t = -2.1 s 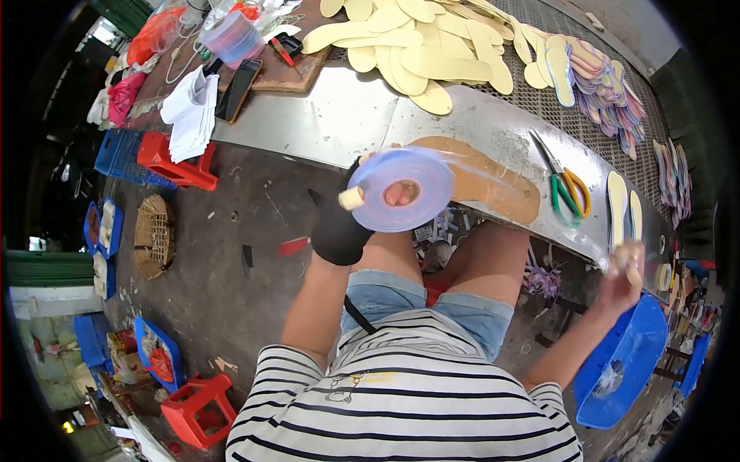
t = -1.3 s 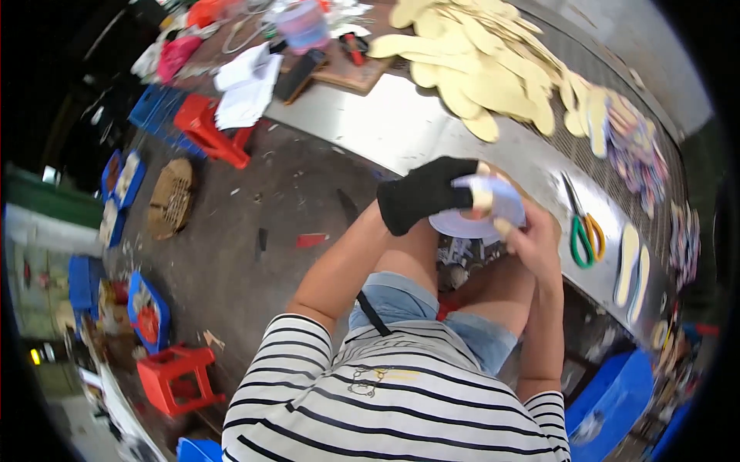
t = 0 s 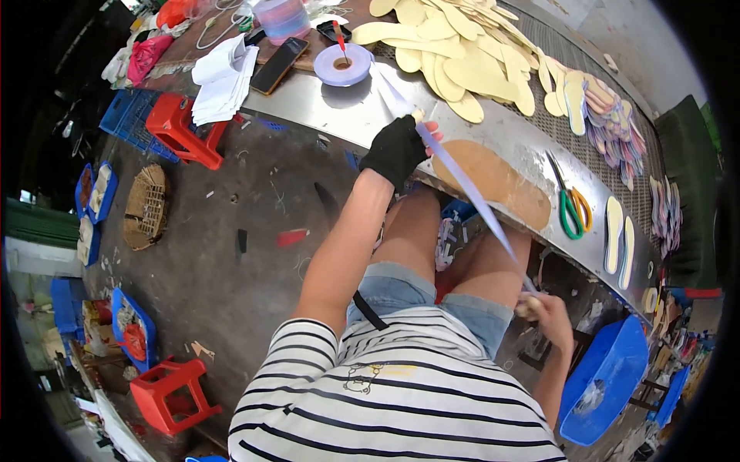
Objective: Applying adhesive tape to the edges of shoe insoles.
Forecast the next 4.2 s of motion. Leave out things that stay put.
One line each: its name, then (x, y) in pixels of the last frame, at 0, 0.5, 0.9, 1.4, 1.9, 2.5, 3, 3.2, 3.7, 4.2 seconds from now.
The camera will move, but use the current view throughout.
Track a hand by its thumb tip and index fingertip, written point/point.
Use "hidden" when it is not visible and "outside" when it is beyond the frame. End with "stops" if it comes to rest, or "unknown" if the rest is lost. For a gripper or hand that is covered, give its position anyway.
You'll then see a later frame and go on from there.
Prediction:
green and orange scissors: (568, 199) (568, 199) (568, 199) (568, 199) (568, 199) (568, 199) (567, 193) (566, 217) (509, 272) (565, 228)
lavender tape strip: (474, 194) (477, 230) (481, 236) (522, 245) (507, 255) (447, 245) (505, 206) (497, 203) (491, 228) (472, 212)
left hand: (412, 114)/(423, 118) (493, 285)/(501, 280) (473, 203)/(485, 193) (292, 151)/(297, 142) (461, 278)/(470, 256) (378, 187)/(389, 200) (498, 226)/(499, 215) (489, 221)/(491, 212) (480, 236)/(483, 239) (475, 190)/(478, 190)
right hand: (531, 301)/(521, 299) (528, 251)/(498, 257) (513, 302)/(505, 306) (620, 314)/(620, 309) (548, 242)/(539, 244) (486, 260)/(488, 251) (575, 216)/(582, 203) (559, 242)/(562, 225) (503, 294)/(506, 284) (561, 241)/(566, 241)

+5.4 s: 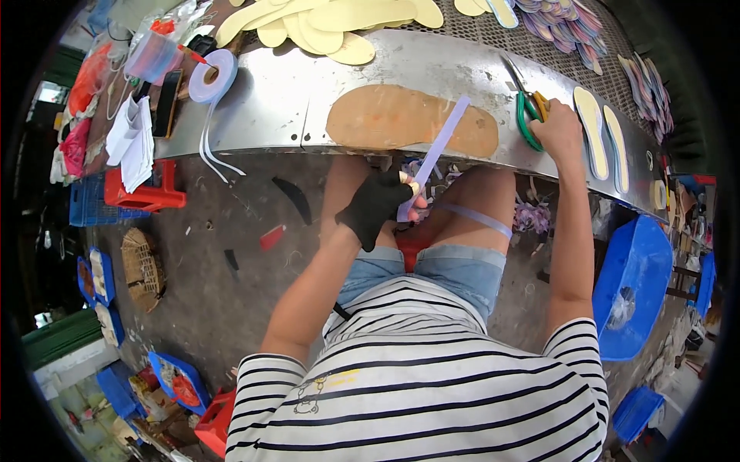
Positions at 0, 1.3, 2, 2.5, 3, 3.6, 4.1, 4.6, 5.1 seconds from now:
green and orange scissors: (526, 102) (520, 116) (534, 115) stops
lavender tape strip: (425, 171) (362, 181) (393, 183) (449, 160) (457, 124) (472, 132) (440, 140) (436, 169) (440, 145)
yellow insole: (364, 13) (364, 13) (364, 13) (371, 15) (392, 96) (398, 123) (362, 150) (359, 153) (376, 135)
left hand: (414, 186)/(418, 190) (340, 161)/(349, 155) (376, 191)/(379, 176) (362, 15)/(363, 2) (384, 62)/(396, 29) (392, 119)/(388, 99) (357, 138)/(359, 116) (360, 138)/(368, 120) (367, 132)/(366, 108)
right hand: (539, 119)/(550, 104) (516, 134)/(524, 121) (411, 207)/(395, 164) (448, 166)/(440, 162) (451, 132)/(448, 123) (466, 131)/(459, 117) (446, 146)/(450, 94) (443, 178)/(430, 136) (448, 146)/(436, 123)

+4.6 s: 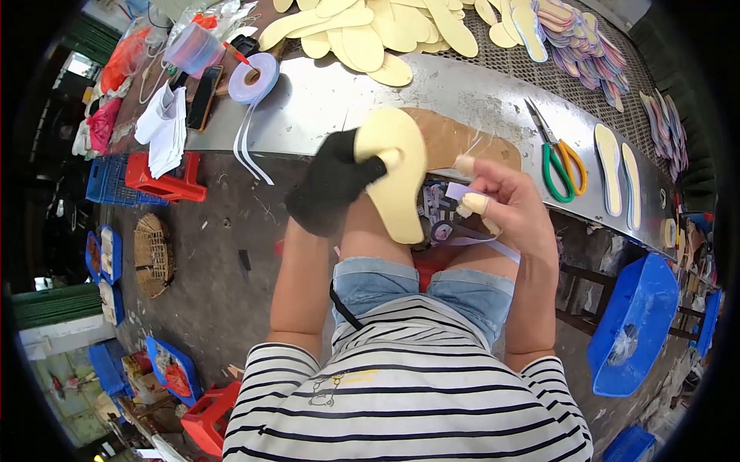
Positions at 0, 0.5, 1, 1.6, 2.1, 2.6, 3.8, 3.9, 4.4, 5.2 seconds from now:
lavender tape strip: (462, 196) (469, 175) (479, 153) (467, 155) (466, 153) (476, 210) (457, 157) (469, 147) (440, 193) (441, 190)
yellow insole: (394, 173) (412, 158) (418, 162) (425, 159) (435, 161) (439, 171) (434, 158) (447, 141) (376, 135) (431, 145)
left hand: (397, 160)/(404, 143) (404, 155)/(404, 132) (415, 169)/(416, 145) (421, 168)/(418, 143) (427, 170)/(425, 143) (445, 150)/(447, 121) (444, 120)/(449, 99) (428, 135)/(432, 111) (395, 120)/(400, 106) (446, 154)/(434, 134)
right hand: (468, 205)/(460, 164) (477, 176)/(468, 153) (481, 158)/(477, 149) (468, 161)/(464, 148) (467, 159)/(465, 149) (457, 167)/(460, 160) (454, 181)/(456, 180) (450, 170)/(457, 174) (450, 189)/(444, 184) (441, 197)/(447, 192)

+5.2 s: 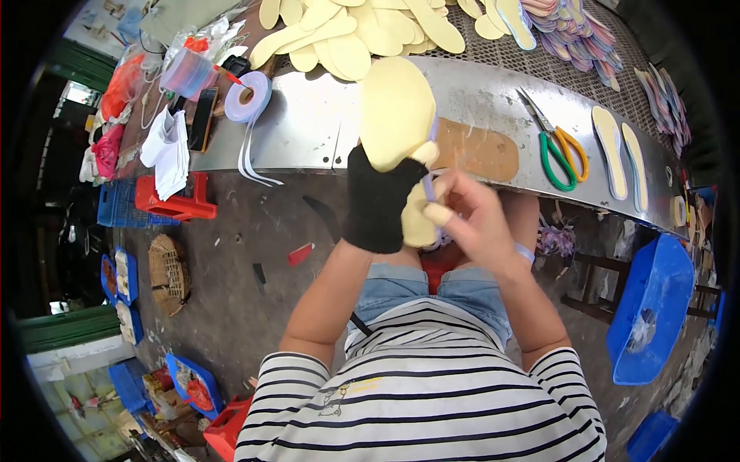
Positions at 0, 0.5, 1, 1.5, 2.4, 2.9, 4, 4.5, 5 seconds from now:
lavender tape strip: (430, 191) (450, 233) (463, 199) (446, 166) (459, 199) (434, 212) (433, 187) (431, 210) (426, 209)
yellow insole: (405, 148) (422, 179) (388, 138) (370, 127) (384, 252) (397, 224) (369, 180) (380, 183) (405, 227)
left hand: (431, 154)/(417, 135) (447, 181)/(437, 143) (404, 143)/(396, 124) (406, 142)/(387, 114) (405, 249)/(412, 240) (393, 200)/(400, 184) (385, 161)/(401, 152) (413, 178)/(406, 173) (389, 174)/(409, 186)
right hand: (430, 198)/(437, 192) (448, 156)/(450, 151) outside (440, 177)/(437, 157) (516, 180)/(515, 166) (440, 226)/(447, 210) (435, 204)/(434, 196) (439, 215)/(435, 210) (567, 155)/(573, 143)

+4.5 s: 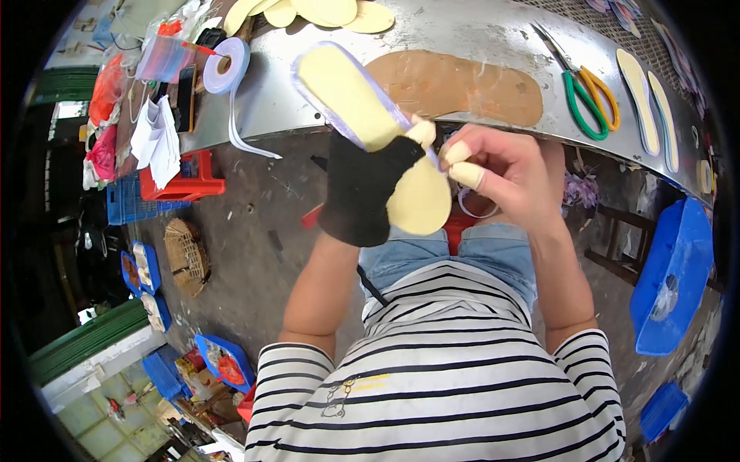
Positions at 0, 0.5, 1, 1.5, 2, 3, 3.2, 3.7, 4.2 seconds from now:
green and orange scissors: (578, 82) (580, 78) (486, 215) (548, 109) (552, 82) stops
lavender tape strip: (445, 165) (438, 167) (396, 118) (535, 206) stops
yellow insole: (379, 136) (413, 190) (386, 159) (403, 139) (433, 122) (459, 158) (451, 150) (437, 135) (479, 184)
left hand: (420, 127)/(411, 122) (385, 123)/(413, 138) (350, 107)/(375, 104) (411, 117)/(420, 108) (460, 125)/(452, 99) (445, 111)/(452, 125) (425, 95)/(439, 114) (462, 103)/(453, 105) (497, 168)/(498, 143)
right hand: (456, 171)/(450, 164) (595, 101)/(600, 88) (470, 254)/(494, 214) (551, 133)/(570, 124) (481, 144)/(494, 152) (474, 128)/(491, 153) (473, 138)/(490, 160) (472, 162)/(486, 173) (493, 98)/(499, 112)

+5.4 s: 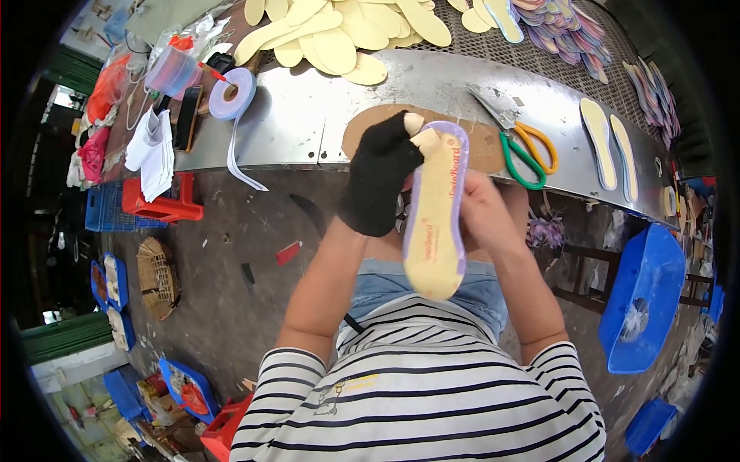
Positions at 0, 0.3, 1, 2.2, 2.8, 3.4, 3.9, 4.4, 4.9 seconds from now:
lavender tape strip: (490, 231) (490, 231) (490, 231) (448, 197) (412, 170) (426, 140) (442, 153) (445, 152) (442, 162)
yellow insole: (437, 208) (444, 216) (413, 101) (449, 104) (600, 136) stops
bunch of yellow insoles: (319, 33) (319, 33) (319, 33) (319, 33) (319, 33) (319, 33) (314, 27) outside outside
left hand: (428, 134)/(429, 139) (436, 142)/(441, 141) (393, 144)/(409, 164) (418, 137)/(426, 141) (404, 142)/(413, 122) (353, 85)/(361, 92) (279, 34)/(280, 38) outside outside
right hand: (439, 181)/(421, 176) (454, 145)/(460, 158) (461, 151)/(460, 139) (493, 164)/(485, 161) (538, 159)/(542, 139) (452, 114)/(444, 111) (454, 122)/(451, 121) (456, 119)/(452, 117) (460, 116)/(456, 114)

